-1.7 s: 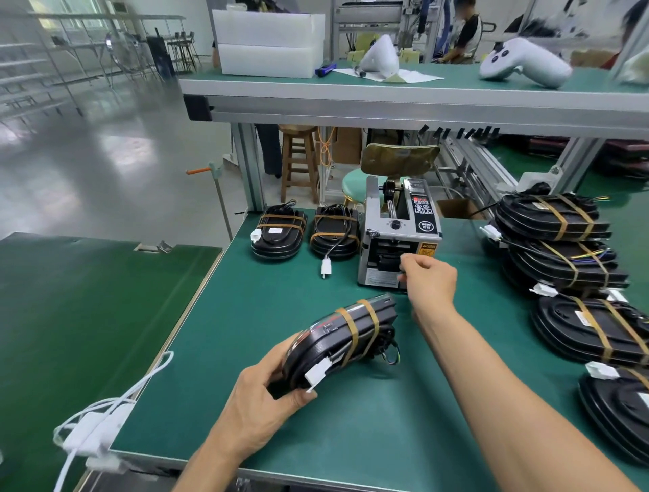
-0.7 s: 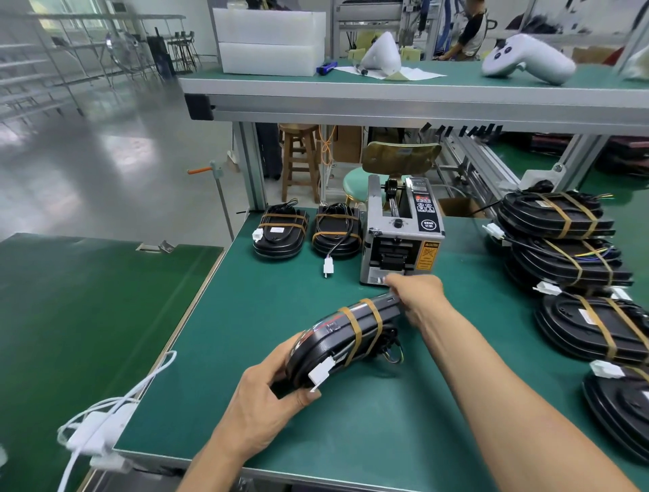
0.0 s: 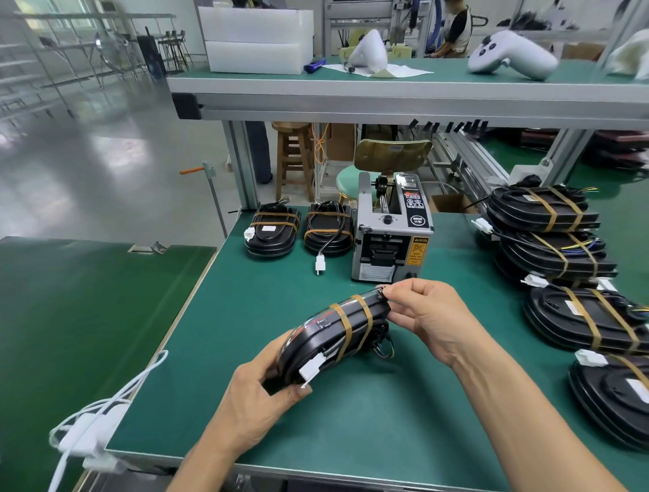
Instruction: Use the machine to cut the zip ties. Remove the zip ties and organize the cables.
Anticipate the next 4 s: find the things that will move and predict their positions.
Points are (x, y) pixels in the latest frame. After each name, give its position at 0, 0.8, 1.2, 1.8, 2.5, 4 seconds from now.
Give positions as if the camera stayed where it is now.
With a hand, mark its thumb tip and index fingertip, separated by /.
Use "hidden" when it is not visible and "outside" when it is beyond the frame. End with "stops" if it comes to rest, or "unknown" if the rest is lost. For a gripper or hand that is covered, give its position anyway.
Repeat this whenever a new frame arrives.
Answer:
left hand: (317, 380)/(305, 326) (316, 380)/(304, 327) (316, 380)/(304, 327) (317, 380)/(305, 327) (317, 381)/(304, 327) (323, 403)/(293, 318)
right hand: (382, 293)/(388, 296) (381, 297)/(386, 300) (380, 297)/(385, 302) (380, 300)/(391, 303) (386, 283)/(384, 280) (330, 292)/(340, 268)

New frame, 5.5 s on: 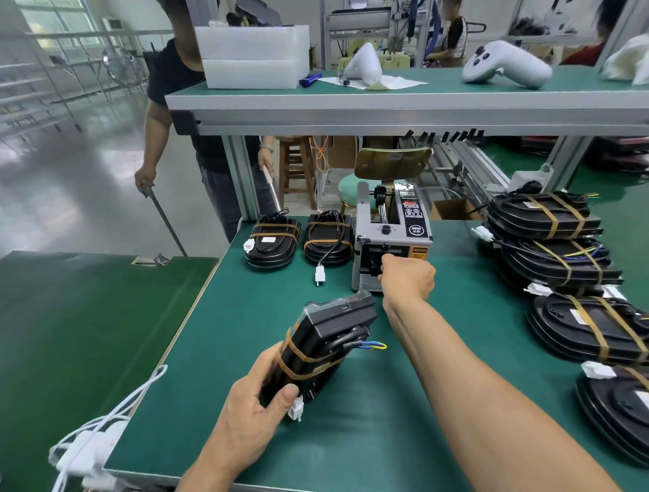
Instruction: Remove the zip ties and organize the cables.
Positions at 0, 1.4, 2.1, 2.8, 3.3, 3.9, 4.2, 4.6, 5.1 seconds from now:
black oval device with banded cable: (318, 345) (317, 351) (317, 352) (315, 352) (317, 352) (315, 352) (313, 346) (275, 301) (327, 218)
left hand: (296, 380)/(293, 339) (297, 382)/(293, 342) (297, 383)/(293, 342) (299, 383)/(296, 341) (298, 385)/(296, 343) (298, 384)/(295, 343) (295, 377)/(295, 343) (247, 311)/(273, 312) (303, 210)/(310, 232)
right hand: (388, 262)/(383, 263) (353, 310)/(353, 318) (350, 310)/(350, 317) (350, 312)/(361, 321) (362, 305)/(364, 300) (344, 310)/(366, 289) (369, 287)/(368, 280) (396, 385)/(396, 365) (391, 385)/(389, 373)

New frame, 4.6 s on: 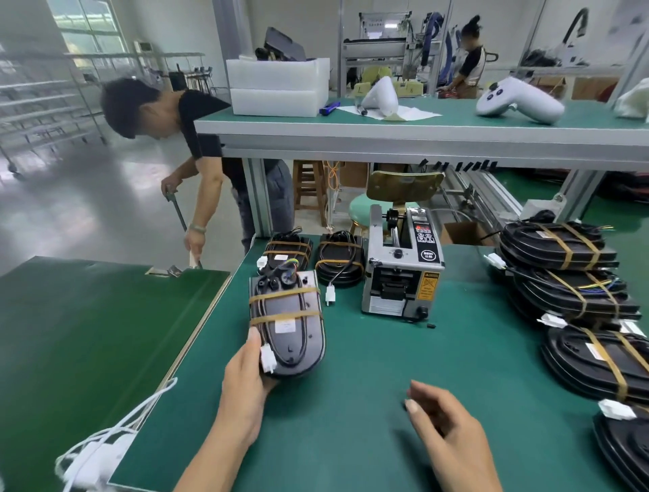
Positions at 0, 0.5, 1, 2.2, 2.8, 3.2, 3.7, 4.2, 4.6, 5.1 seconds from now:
black oval device with banded cable: (287, 321) (340, 240) (343, 241) (339, 245) stops
black and red oval device with banded cable: (628, 449) (628, 449) (628, 449) (628, 449) (628, 449) (628, 449) (646, 441) (369, 358) (339, 362) (343, 367)
left hand: (258, 329)/(284, 330) (316, 230)/(322, 251) (316, 233)/(319, 260) (336, 339)/(352, 352) (334, 341)/(347, 352) (337, 342)/(349, 354) (338, 343)/(352, 353) (299, 340)/(314, 319) (306, 379)/(308, 358) (315, 389)/(316, 364)
right hand: (405, 413)/(405, 393) (400, 413)/(398, 400) (397, 410)/(398, 388) (410, 405)/(402, 398) (407, 406)/(402, 392) outside/(634, 489) outside (435, 387)/(429, 352) (388, 362)/(376, 331) (414, 299)/(408, 306)

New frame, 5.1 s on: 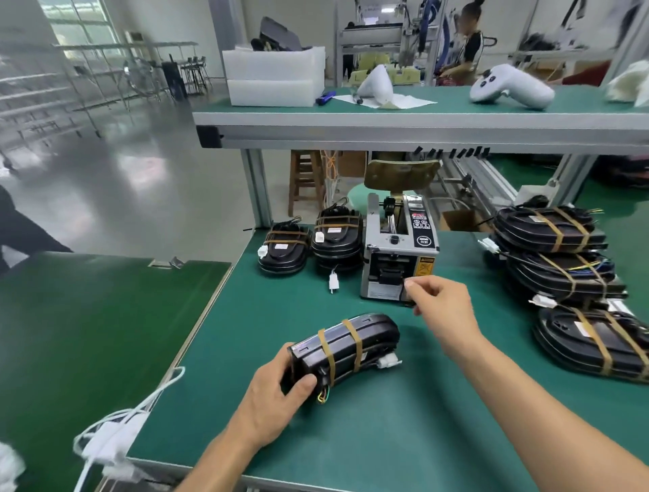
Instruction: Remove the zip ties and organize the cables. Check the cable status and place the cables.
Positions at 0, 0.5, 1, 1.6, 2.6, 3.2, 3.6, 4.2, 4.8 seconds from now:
black and red oval device with banded cable: (344, 351) (343, 351) (344, 351) (342, 354) (336, 362) stops
left hand: (317, 367)/(317, 345) (318, 371)/(318, 354) (319, 373)/(319, 358) (321, 375)/(317, 357) (325, 379)/(318, 360) (323, 378)/(316, 359) (324, 378)/(317, 359) (326, 379)/(319, 355) (325, 380)/(318, 361)
right hand: (410, 283)/(404, 289) (404, 276)/(397, 282) (396, 269)/(395, 271) (352, 314)/(353, 319) (315, 360)/(314, 358) (318, 361)/(321, 372) (318, 362)/(322, 375) (318, 361)/(323, 375) (324, 349)/(331, 351)

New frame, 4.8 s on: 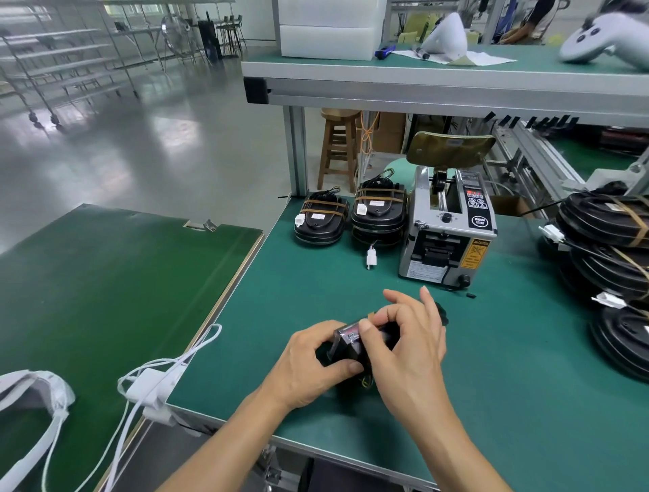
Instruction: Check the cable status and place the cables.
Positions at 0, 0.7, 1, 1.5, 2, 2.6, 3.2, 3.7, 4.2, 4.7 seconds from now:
right hand: (366, 325)/(375, 328) (441, 275)/(438, 283) (454, 259)/(445, 258) (440, 249)/(443, 250) (427, 277)/(431, 284) (429, 302)/(437, 313) (426, 308)/(427, 316) (428, 309)/(428, 319) (426, 310)/(423, 312) (428, 313)/(423, 313)

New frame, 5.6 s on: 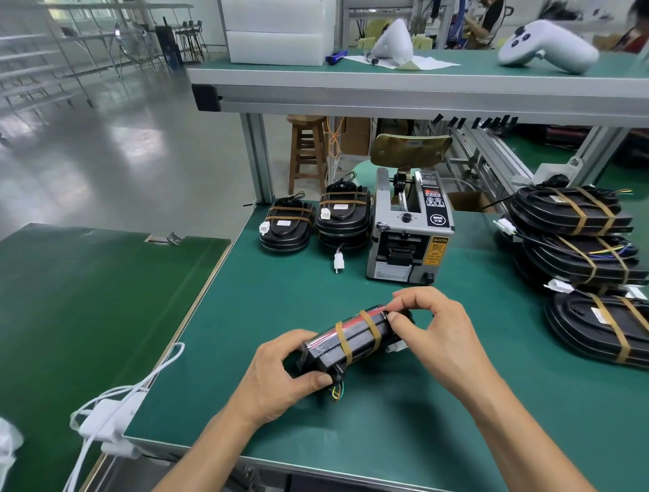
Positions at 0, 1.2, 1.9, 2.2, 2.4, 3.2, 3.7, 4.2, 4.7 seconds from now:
black and red oval device with banded cable: (355, 340) (357, 339) (349, 325) (332, 330) (334, 323) (335, 326) stops
left hand: (332, 369)/(324, 345) (331, 365)/(324, 346) (338, 374)/(326, 320) (327, 366)/(323, 338) (325, 360)/(323, 328) stops
right hand: (395, 320)/(390, 316) (403, 298)/(403, 292) (352, 309)/(393, 254) (310, 329)/(341, 273) (416, 265)/(412, 256) (407, 251)/(404, 251) (399, 286)/(403, 288) (373, 287)/(382, 299) (376, 295)/(380, 306)

